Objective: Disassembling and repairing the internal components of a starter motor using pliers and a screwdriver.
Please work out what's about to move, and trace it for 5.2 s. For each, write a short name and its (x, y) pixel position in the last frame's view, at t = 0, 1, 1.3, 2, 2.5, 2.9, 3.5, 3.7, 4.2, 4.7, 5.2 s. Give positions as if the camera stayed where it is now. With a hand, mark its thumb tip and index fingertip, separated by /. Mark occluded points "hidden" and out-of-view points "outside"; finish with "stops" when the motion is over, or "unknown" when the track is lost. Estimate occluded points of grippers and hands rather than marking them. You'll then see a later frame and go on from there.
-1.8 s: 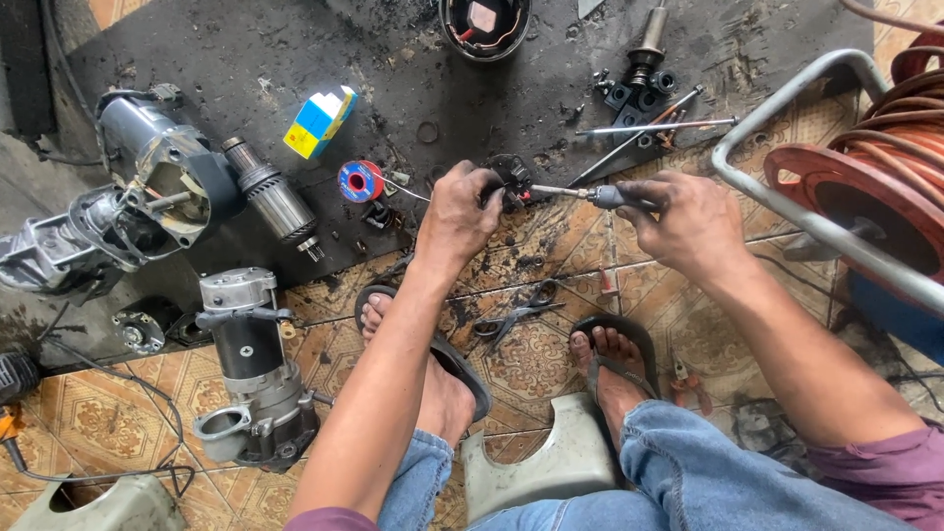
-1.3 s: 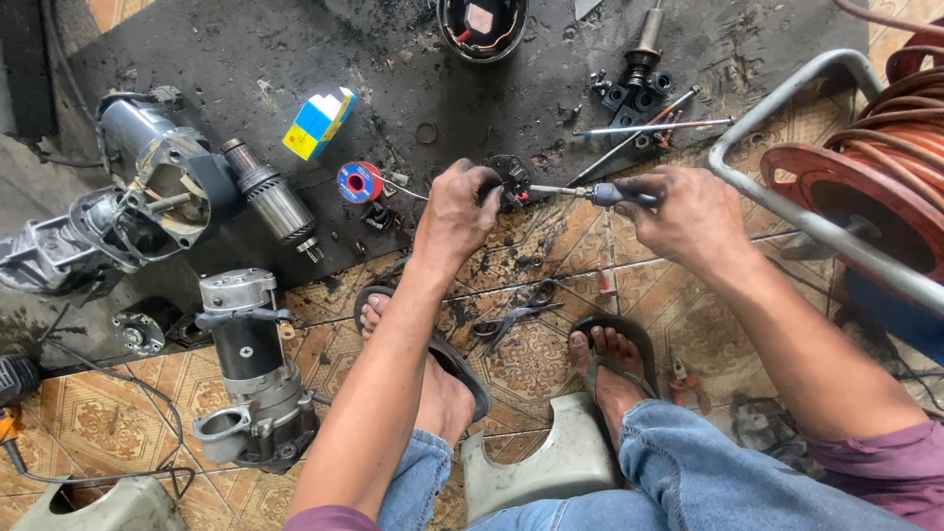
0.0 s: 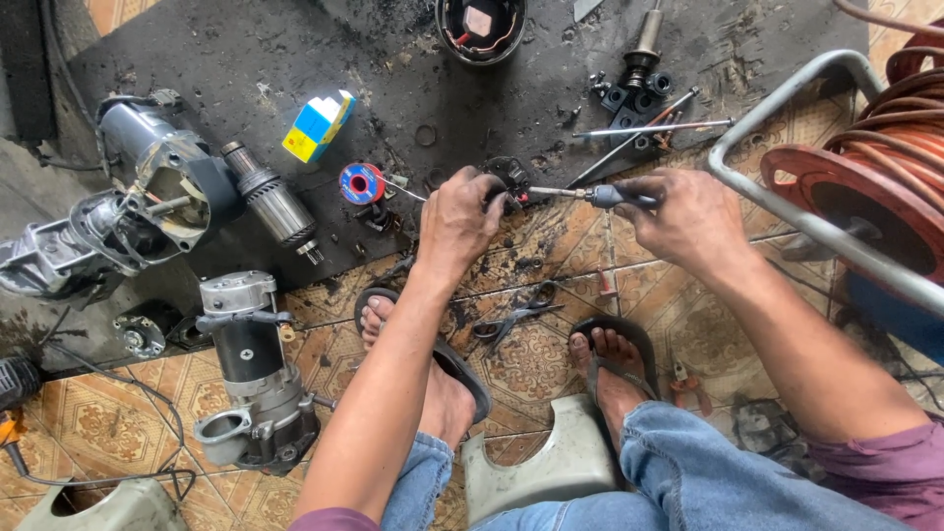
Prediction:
red spool of solder wire: (361, 184) (302, 203) (322, 214) stops
long-nose pliers with dark handles: hidden (416, 253) (416, 253) (416, 253) (416, 253) (425, 251) (452, 262) (493, 260) (507, 290) (529, 265) (525, 243)
left hand: (502, 198)/(502, 192) (269, 264)/(257, 250) (293, 283)/(289, 257) (399, 280)/(384, 267) (420, 279)/(398, 266) (425, 275)/(412, 264) (456, 284)/(462, 278) (484, 264)/(490, 282) (522, 305)/(506, 329) (534, 273)/(528, 314) (524, 251)/(533, 278)
right hand: (629, 209)/(623, 191) (618, 212)/(614, 193) (618, 223)/(614, 209) (626, 222)/(622, 203) stops

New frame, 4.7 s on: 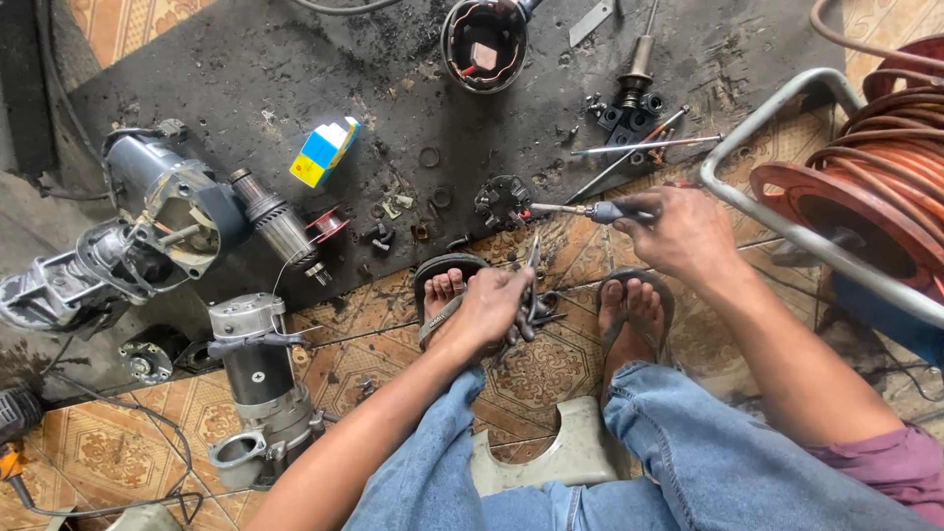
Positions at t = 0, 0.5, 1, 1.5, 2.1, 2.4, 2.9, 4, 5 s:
long-nose pliers with dark handles: (531, 268) (526, 248) (528, 241) stops
left hand: (536, 277)/(531, 316) (526, 255)/(535, 281) (524, 248)/(536, 269) (521, 242)/(532, 262) (519, 239)/(527, 258) stops
right hand: (627, 225)/(622, 210) (627, 223)/(621, 208) (626, 223)/(620, 206) (625, 224)/(620, 206) (629, 212)/(620, 198) (627, 213)/(618, 198) (626, 201)/(619, 195) (633, 203)/(622, 190) (631, 207)/(618, 195)

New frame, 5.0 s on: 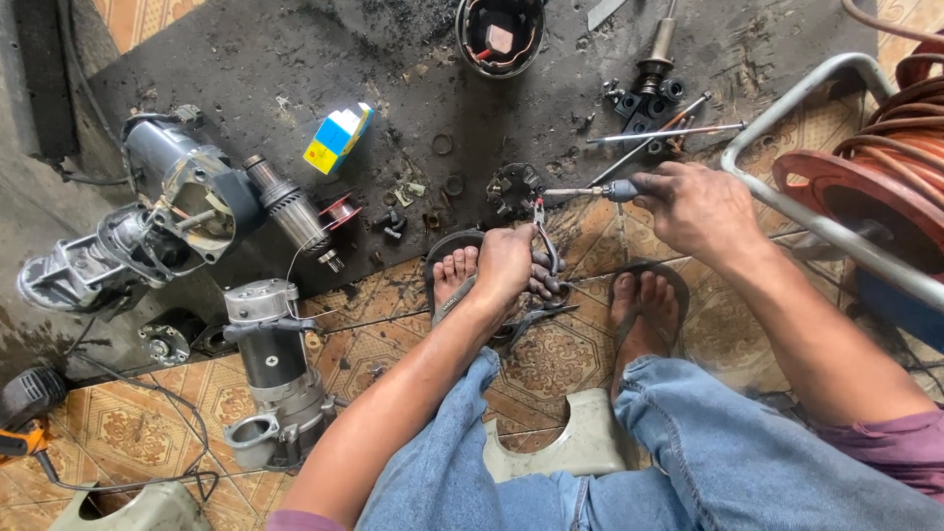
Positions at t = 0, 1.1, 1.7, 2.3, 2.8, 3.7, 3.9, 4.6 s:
right hand: (650, 201)/(637, 188) (649, 203)/(642, 194) (641, 195)/(633, 183) (639, 187)/(634, 173) (641, 189)/(633, 174) (633, 195)/(628, 176) stops

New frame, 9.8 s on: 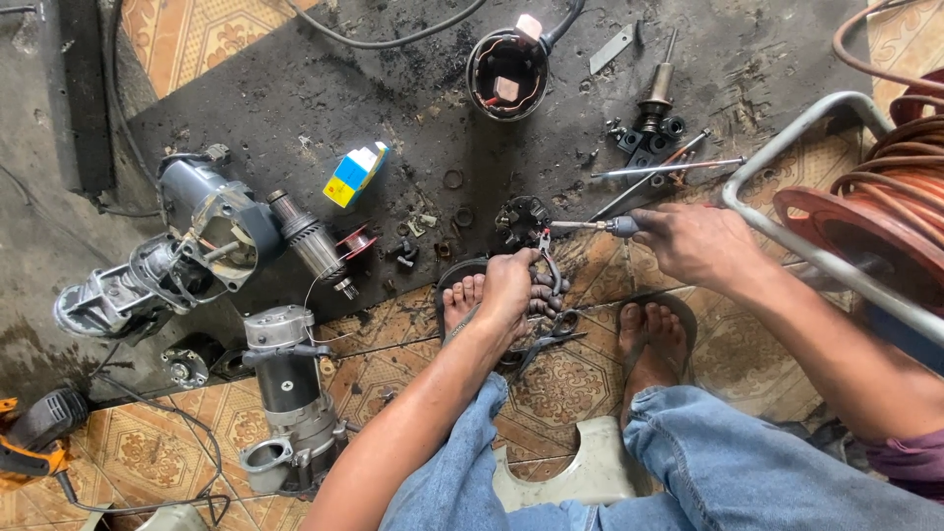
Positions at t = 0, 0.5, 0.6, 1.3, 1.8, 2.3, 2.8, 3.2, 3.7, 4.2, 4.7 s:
soldering iron with grey-blue handle: (622, 226) (624, 227) (624, 227) (626, 229) (626, 229) (636, 231) (665, 247) (670, 245) (677, 241) stops
right hand: (648, 235)/(635, 221) (649, 237)/(636, 222) (650, 238)/(637, 221) (648, 239)/(639, 221) (649, 239)/(637, 221) (659, 243)/(650, 225) (686, 262)/(677, 240) (691, 263)/(682, 239) (698, 260)/(691, 235) stops

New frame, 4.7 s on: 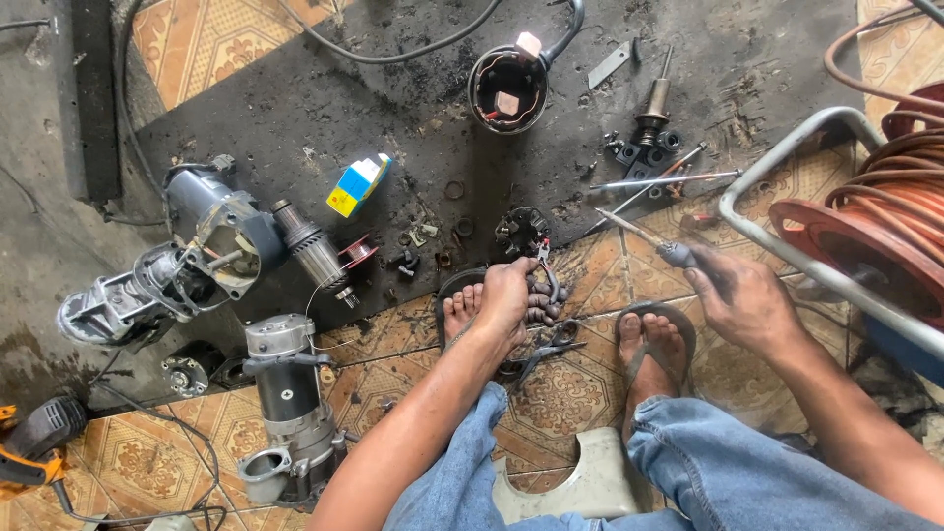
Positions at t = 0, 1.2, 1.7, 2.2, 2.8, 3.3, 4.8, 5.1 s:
soldering iron with grey-blue handle: (676, 254) (677, 257) (675, 260) (674, 259) (674, 261) (685, 260) (701, 258) (721, 179)
long-nose pliers with dark handles: (543, 263) (544, 265) (543, 266) (540, 261) (535, 260) (447, 244) (443, 205) (443, 205)
left hand: (528, 264)/(543, 269) (529, 263)/(545, 280) (528, 266)/(546, 282) (525, 261)/(540, 273) (521, 260)/(540, 280) (457, 259)/(460, 289) (493, 231)/(540, 195) (508, 231)/(551, 215)
right hand: (696, 275)/(688, 251) (698, 278)/(684, 255) (697, 278)/(684, 267) (696, 278)/(681, 260) (697, 280)/(683, 263) (705, 284)/(697, 262) (710, 285)/(707, 256) (704, 218)/(710, 188)

